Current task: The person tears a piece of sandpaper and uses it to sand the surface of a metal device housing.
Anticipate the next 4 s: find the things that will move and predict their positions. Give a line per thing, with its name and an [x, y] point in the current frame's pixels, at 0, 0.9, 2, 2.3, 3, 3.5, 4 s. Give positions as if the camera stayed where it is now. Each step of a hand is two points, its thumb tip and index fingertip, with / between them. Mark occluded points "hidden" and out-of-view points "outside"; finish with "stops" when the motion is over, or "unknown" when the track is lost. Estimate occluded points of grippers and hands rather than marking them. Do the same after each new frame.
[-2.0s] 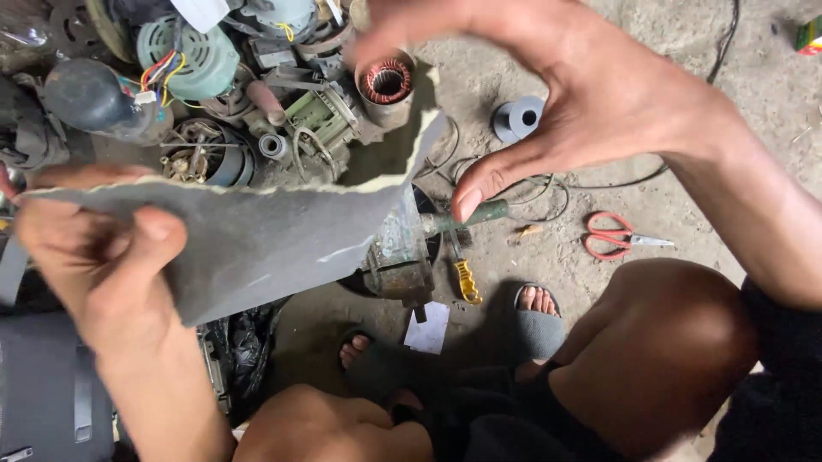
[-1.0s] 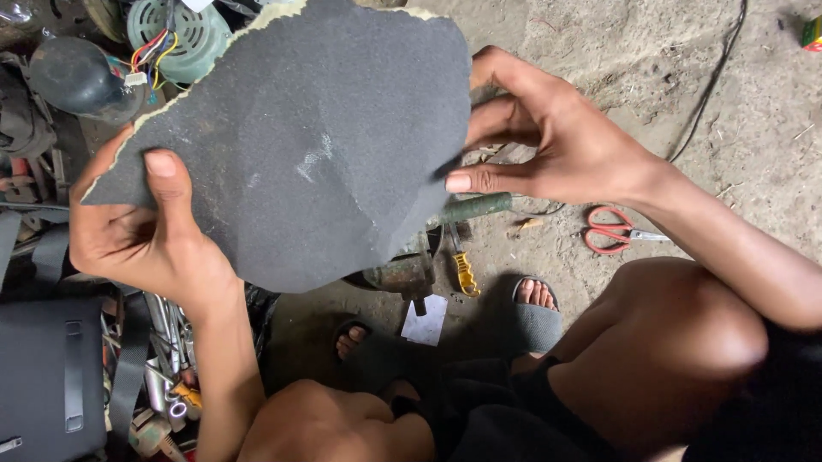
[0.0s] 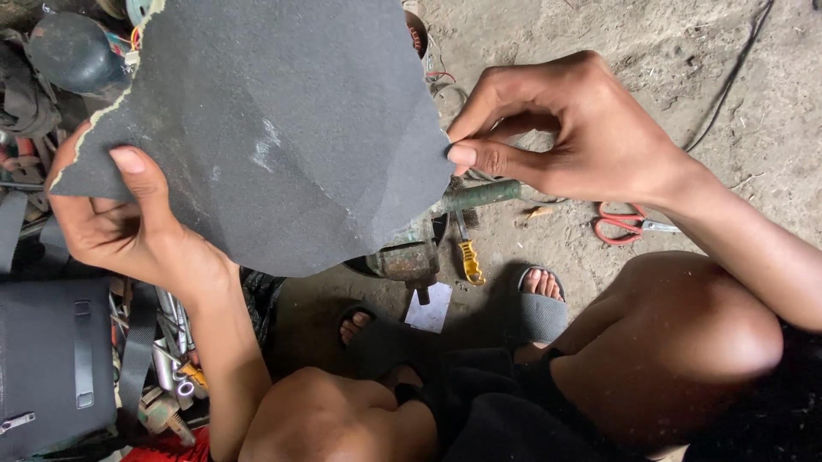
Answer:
large sandpaper sheet: [272, 132] [360, 179] [345, 112] [351, 103] [476, 182] [487, 182] [491, 207]
left hand: [131, 152]/[103, 138] [322, 142]/[288, 101] [401, 149]/[412, 120] [424, 134]/[429, 121] [444, 148]/[451, 153] [439, 151]/[444, 144] [474, 206]/[480, 194]
right hand: [462, 161]/[456, 149] [570, 174]/[512, 24] [458, 125]/[466, 105] [461, 110]/[478, 104] [469, 120]/[492, 115] [476, 148]/[477, 105] [491, 166]/[512, 157]

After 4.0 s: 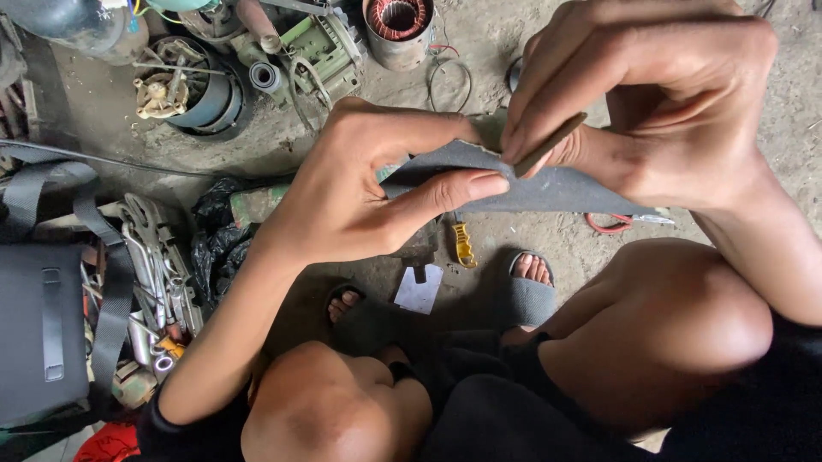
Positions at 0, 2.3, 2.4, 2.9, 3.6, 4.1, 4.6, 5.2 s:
large sandpaper sheet: [514, 190] [226, 135] [247, 142] [236, 146] stops
small sandpaper piece: [550, 144] [585, 52] [511, 77] [435, 136] [447, 134] [438, 149] [442, 122] [432, 152]
small sandpaper piece: hidden hidden hidden hidden hidden [402, 150] [291, 136] [304, 148]
worn green metal drill housing: [381, 180] [381, 180] [381, 180] [381, 180] [381, 180] [381, 180] [381, 180] [389, 165]
left hand: [489, 190]/[494, 177] [239, 136]/[210, 113] [239, 113]/[226, 91] [421, 136]/[420, 118] [420, 137]/[419, 139] [399, 130]/[404, 138] [291, 130]/[287, 131] [294, 145]/[291, 147]
right hand: [507, 149]/[530, 141] [579, 92]/[590, 60] [545, 109]/[547, 76] [458, 139]/[452, 122] [446, 143]/[443, 130] [466, 123]/[466, 114] [454, 124]/[440, 112] [431, 155]/[429, 142]

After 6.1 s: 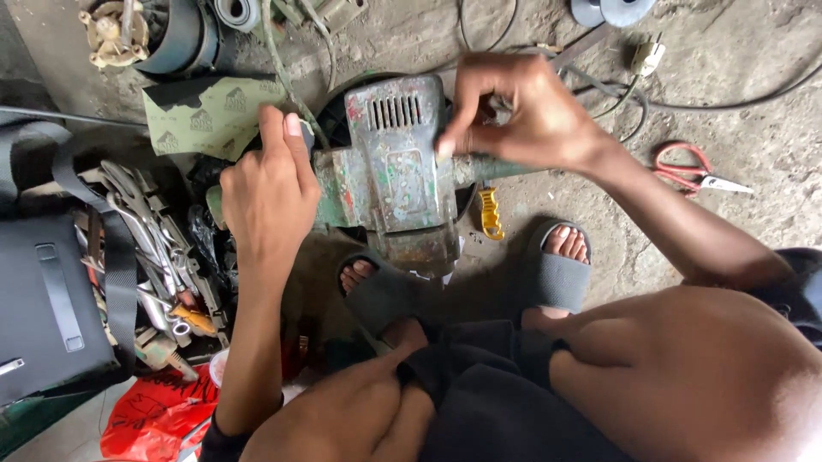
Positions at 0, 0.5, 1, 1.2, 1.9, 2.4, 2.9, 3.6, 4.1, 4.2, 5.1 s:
small sandpaper piece: [443, 154] [445, 175] [445, 170] [444, 158] [437, 73] [447, 85] [445, 100] [439, 95] [450, 92] [454, 95] [444, 124]
small sandpaper piece: [306, 131] [307, 133] [305, 132] [308, 132] [308, 129] [268, 141] [260, 159] hidden hidden hidden hidden
worn green metal drill housing: [398, 173] [399, 175] [398, 174] [400, 171] [400, 166] [401, 173] [401, 173] [401, 173] [407, 179] [418, 176] [419, 178]
left hand: [287, 123]/[270, 112] [287, 124]/[271, 116] [285, 121]/[276, 122] [287, 122]/[276, 121] [290, 123]/[278, 124] [268, 137]/[251, 121] [268, 164]/[265, 136] [275, 163]/[287, 166] [477, 222]/[349, 101] [495, 201]/[368, 85] [460, 179]/[373, 84]
right hand: [435, 136]/[462, 128] [440, 155]/[463, 147] [441, 148]/[464, 139] [439, 147]/[461, 137] [439, 83]/[455, 74] [451, 85]/[445, 64] [444, 101]/[447, 86] [443, 112]/[447, 87] [449, 106]/[450, 85] [453, 113]/[455, 94] [446, 143]/[454, 131]

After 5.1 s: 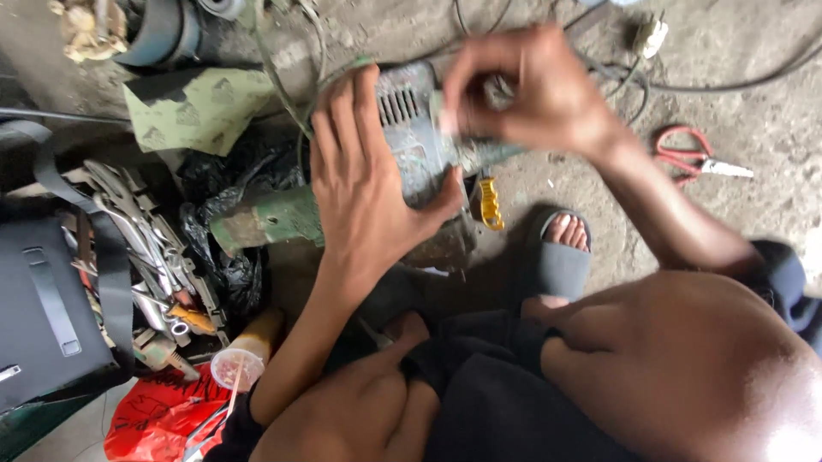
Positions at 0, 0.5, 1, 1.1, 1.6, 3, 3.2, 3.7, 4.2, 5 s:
small sandpaper piece: [439, 109] [435, 91] [432, 116] [430, 99] [424, 102] [438, 143] [425, 99] [426, 113] [435, 141] [434, 132]
left hand: [456, 167]/[365, 67] [459, 168]/[369, 70] [454, 164]/[367, 71] [455, 166]/[367, 71] [454, 158]/[364, 63] [471, 173]/[365, 62] [473, 176]/[368, 64] [473, 177]/[367, 66] [475, 174]/[368, 62] [470, 170]/[362, 59]
right hand: [442, 129]/[450, 116] [437, 111]/[444, 98] [432, 121]/[440, 109] [439, 121]/[441, 111] [428, 111]/[432, 92] [435, 131]/[442, 123] [432, 115]/[436, 103] [430, 109]/[434, 104] [441, 138]/[441, 127] [433, 133]/[441, 119]

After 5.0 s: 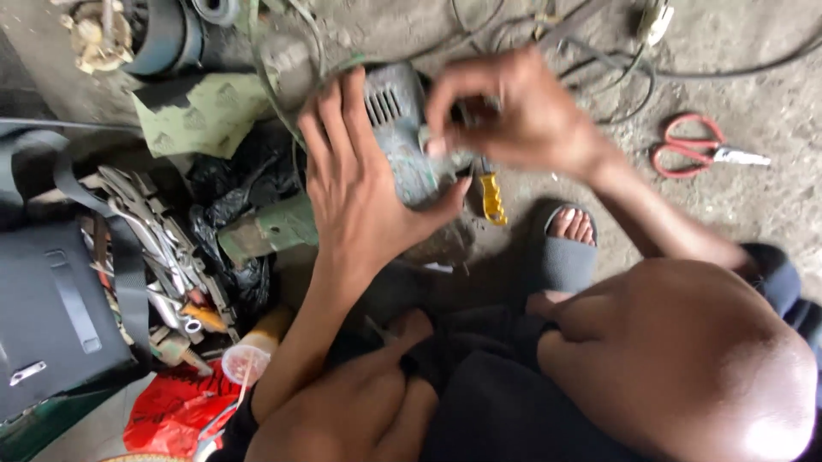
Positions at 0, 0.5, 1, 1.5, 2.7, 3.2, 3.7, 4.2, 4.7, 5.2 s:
small sandpaper piece: [426, 139] [409, 84] [411, 119] [431, 164] [418, 142] [413, 163] [460, 110] [533, 67] [514, 70] [443, 88]
worn green metal drill housing: [408, 169] [401, 171] [401, 174] [402, 167] [402, 173] [397, 178] [387, 171] [390, 156] [414, 159] [414, 159]
left hand: [464, 174]/[350, 72] [465, 176]/[351, 76] [461, 175]/[347, 75] [489, 201]/[342, 71] [498, 210]/[349, 76] [493, 206]/[349, 78] [473, 235]/[332, 86] [447, 234]/[330, 102] [429, 84]/[381, 59] [437, 89]/[366, 27]
right hand: [426, 139]/[432, 126] [427, 106]/[426, 93] [414, 115]/[414, 108] [430, 148]/[435, 144] [435, 141]/[430, 144] [422, 156]/[420, 154] [467, 117]/[465, 91] [525, 83]/[543, 40] [516, 75]/[528, 51] [450, 99]/[456, 79]

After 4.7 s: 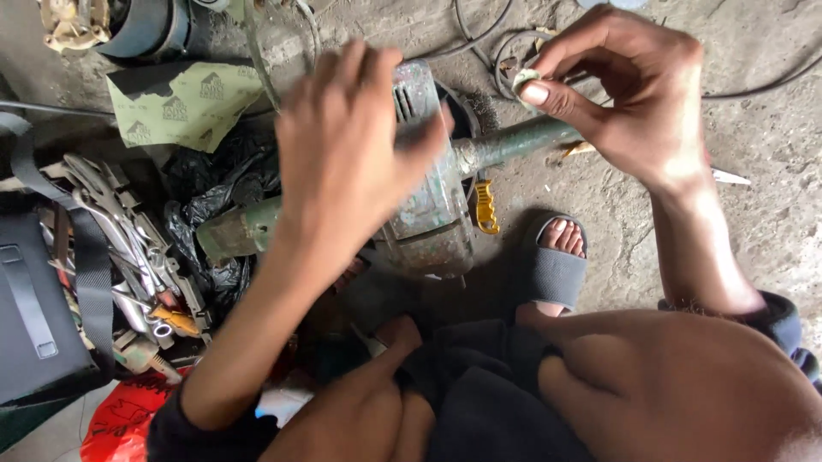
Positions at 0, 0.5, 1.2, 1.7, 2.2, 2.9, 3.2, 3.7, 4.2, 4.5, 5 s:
small sandpaper piece: [525, 83] [450, 97] [439, 150] [438, 135] [436, 129] [425, 91] [420, 77] [425, 78] [433, 109] [429, 101] [440, 102]
left hand: [435, 93]/[383, 61] [447, 102]/[371, 27] [456, 170]/[358, 68] [457, 171]/[360, 69] [458, 168]/[357, 71] [459, 166]/[357, 70] [457, 163]/[353, 66] stops
right hand: [527, 89]/[542, 65] [456, 109]/[464, 89] [442, 152]/[457, 143] [439, 133]/[461, 127] [436, 144]/[458, 134] [429, 114]/[456, 110] [424, 104]/[446, 96] [432, 102]/[452, 93] [441, 125]/[449, 115] [440, 113]/[451, 93] [440, 114]/[459, 102]

